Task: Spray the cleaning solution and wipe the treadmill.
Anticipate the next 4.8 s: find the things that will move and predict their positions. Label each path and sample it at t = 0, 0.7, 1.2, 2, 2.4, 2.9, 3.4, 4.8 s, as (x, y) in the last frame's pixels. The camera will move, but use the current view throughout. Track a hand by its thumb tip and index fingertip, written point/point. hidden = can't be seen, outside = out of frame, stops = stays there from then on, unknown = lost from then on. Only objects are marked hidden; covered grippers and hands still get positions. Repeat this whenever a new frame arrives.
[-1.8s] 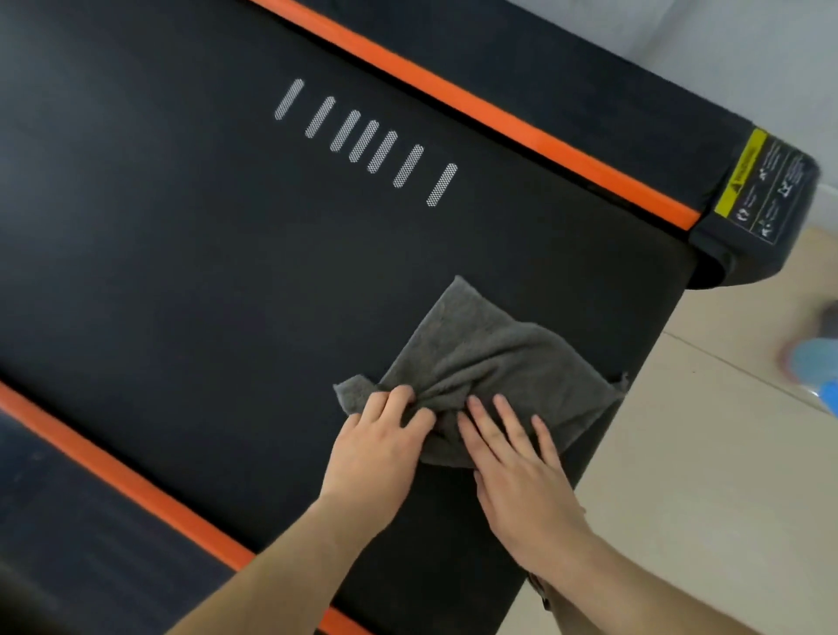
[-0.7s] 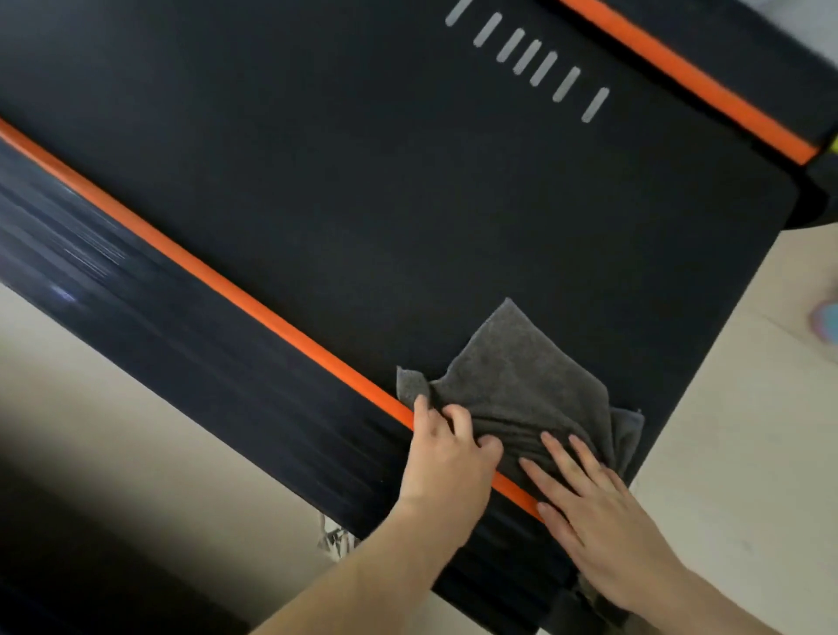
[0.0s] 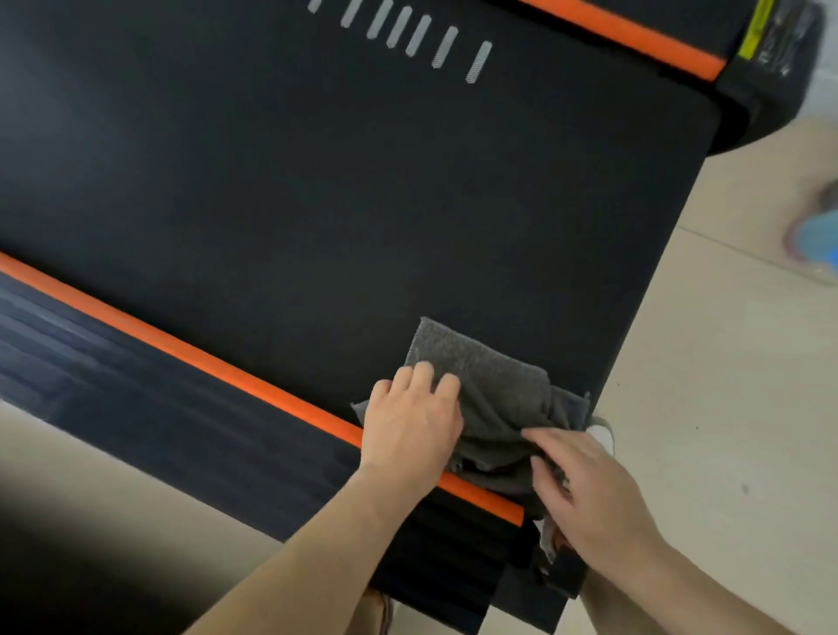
gray cleaning cloth: (482, 412) (563, 343) (595, 277) (643, 191) (665, 146) (601, 94) outside (668, 273)
left hand: (450, 401)/(442, 395) (516, 331)/(541, 285) (612, 279)/(598, 227) (651, 223)/(640, 170) (677, 147)/(679, 93) (546, 77)/(565, 33) (357, 25)/(349, 20) (655, 279)/(673, 255)
right hand: (528, 450)/(518, 425) (599, 338)/(645, 313) (623, 270)/(655, 274) (669, 201)/(669, 202) (707, 121)/(723, 121) (585, 82)/(654, 68) (368, 15)/outside (654, 269)/(627, 276)

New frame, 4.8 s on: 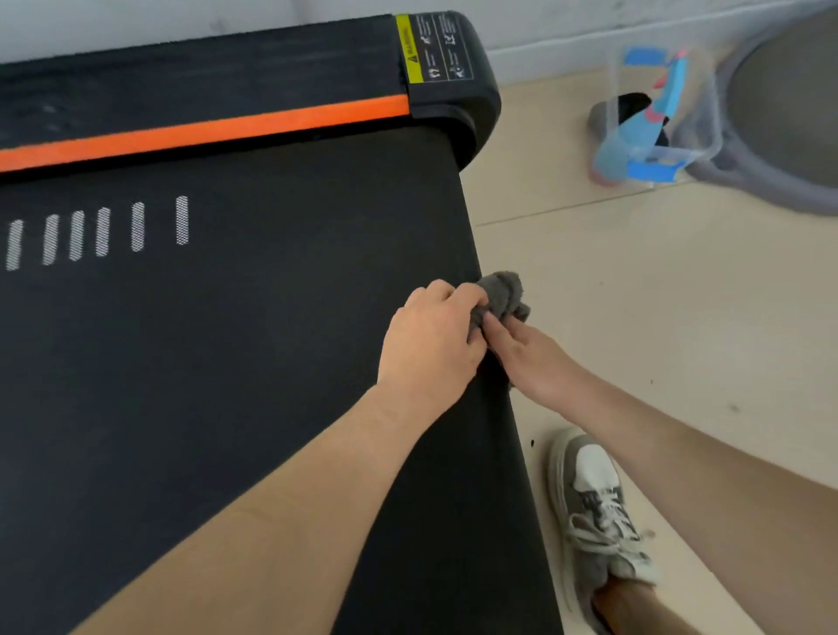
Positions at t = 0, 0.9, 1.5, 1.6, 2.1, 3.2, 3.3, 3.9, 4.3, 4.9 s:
gray cleaning cloth: (491, 304) (432, 146) (419, 349) (421, 327) (428, 464) (422, 534) (422, 545) (258, 587) (384, 547) (405, 521)
left hand: (480, 322)/(481, 287) (264, 150)/(305, 135) (357, 398)/(378, 384) (417, 368)/(416, 323) (478, 514)/(461, 434) outside/(444, 521) outside/(424, 525) outside/(218, 554) outside/(410, 514) (467, 616)/(430, 498)
right hand: (476, 309)/(466, 322) (555, 179)/(524, 147) (500, 360)/(503, 324) (457, 332)/(479, 303) (481, 489)/(506, 430) (471, 579)/(537, 515) (450, 589)/(516, 517) outside/(289, 550) (468, 540)/(534, 484) (474, 535)/(535, 465)

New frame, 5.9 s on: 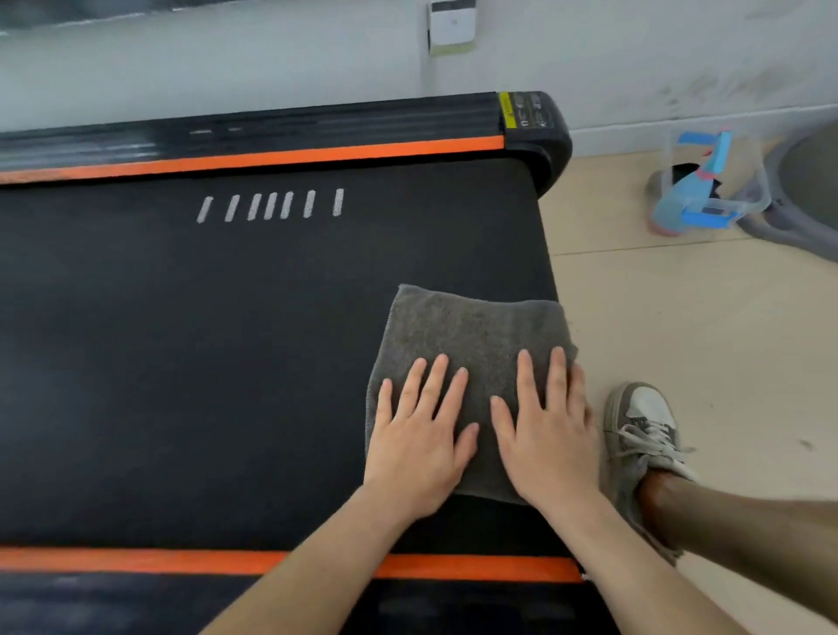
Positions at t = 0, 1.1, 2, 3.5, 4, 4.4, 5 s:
gray cleaning cloth: (471, 390) (322, 364) (0, 466) outside outside outside outside
left hand: (475, 423)/(462, 367) (309, 393)/(280, 347) outside outside outside outside outside
right hand: (500, 395)/(529, 350) (315, 369)/(325, 335) outside/(28, 460) outside outside outside outside/(34, 317)

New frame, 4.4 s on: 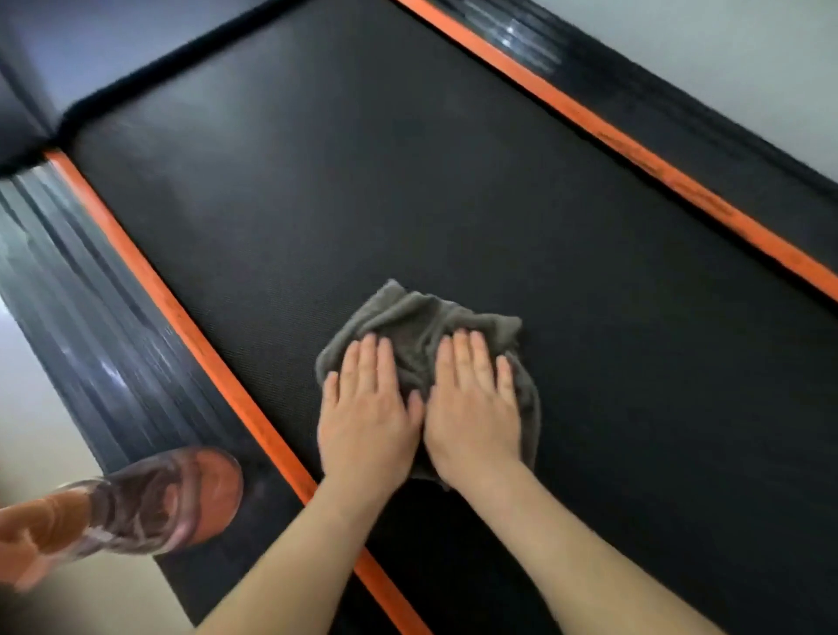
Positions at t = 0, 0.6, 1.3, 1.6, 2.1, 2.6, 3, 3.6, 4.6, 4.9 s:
gray cleaning cloth: (427, 377) (560, 442) (550, 241) (486, 371) (349, 323) (734, 492) (417, 419) (442, 402) (407, 313) (423, 373)
left hand: (414, 402)/(384, 363) (569, 494)/(567, 442) (490, 249)/(510, 216) (476, 422)/(483, 398) (323, 469)/(321, 422) (556, 546)/(590, 465) (415, 533)/(425, 492) (402, 360)/(384, 329) (390, 440)/(388, 366) (372, 492)/(372, 415)
right hand: (428, 380)/(458, 326) (610, 453)/(641, 422) (595, 248)/(587, 242) (535, 355)/(541, 316) (312, 351)/(311, 307) (716, 496)/(734, 463) (409, 450)/(383, 423) (505, 351)/(478, 335) (396, 296)/(408, 248) (427, 356)/(423, 315)

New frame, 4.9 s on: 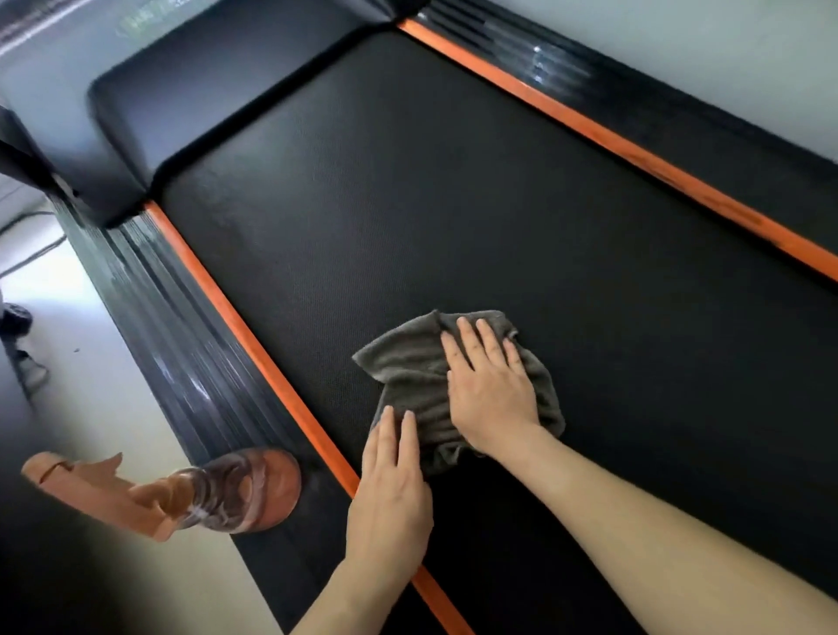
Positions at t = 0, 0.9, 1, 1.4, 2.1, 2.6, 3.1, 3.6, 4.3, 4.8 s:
gray cleaning cloth: (452, 386) (457, 403) (461, 407) (730, 609) (710, 607) (628, 596) outside (661, 601) (584, 537) (523, 417)
left hand: (409, 494)/(407, 425) (435, 421)/(424, 384) (458, 423)/(439, 383) outside/(732, 569) outside/(693, 560) (571, 634)/(553, 567) outside (624, 575)/(633, 535) (502, 481)/(514, 465) (496, 465)/(501, 427)
right hand: (455, 371)/(451, 333) (452, 403)/(456, 350) (470, 403)/(473, 354) outside/(746, 576) outside/(739, 570) outside/(641, 563) outside (607, 631)/(591, 553) (578, 491)/(568, 473) (559, 450)/(542, 432)

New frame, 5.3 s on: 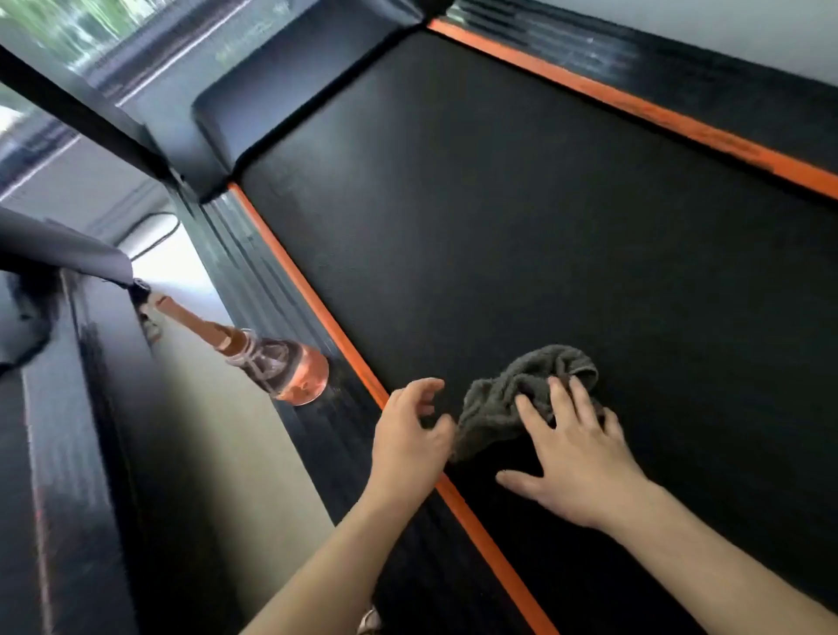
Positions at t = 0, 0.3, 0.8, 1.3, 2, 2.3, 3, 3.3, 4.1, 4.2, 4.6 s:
gray cleaning cloth: (521, 397) (428, 373) (437, 429) (467, 407) (513, 461) outside outside outside outside outside (708, 589)
orange and clear spray bottle: (255, 356) (255, 356) (301, 368) (388, 482) (354, 524) (452, 623) outside outside outside outside outside
left hand: (441, 414)/(442, 382) (291, 365)/(227, 382) (337, 365)/(319, 362) (422, 473)/(397, 462) (399, 523)/(374, 522) (503, 629)/(478, 625) outside outside (642, 631)/(596, 585) (581, 630)/(528, 600) outside
right hand: (496, 460)/(511, 384) (420, 394)/(408, 352) (459, 459)/(450, 445) (482, 455)/(463, 414) (567, 521)/(554, 479) (704, 630)/(723, 615) outside outside outside/(636, 631) outside (690, 604)/(644, 538)

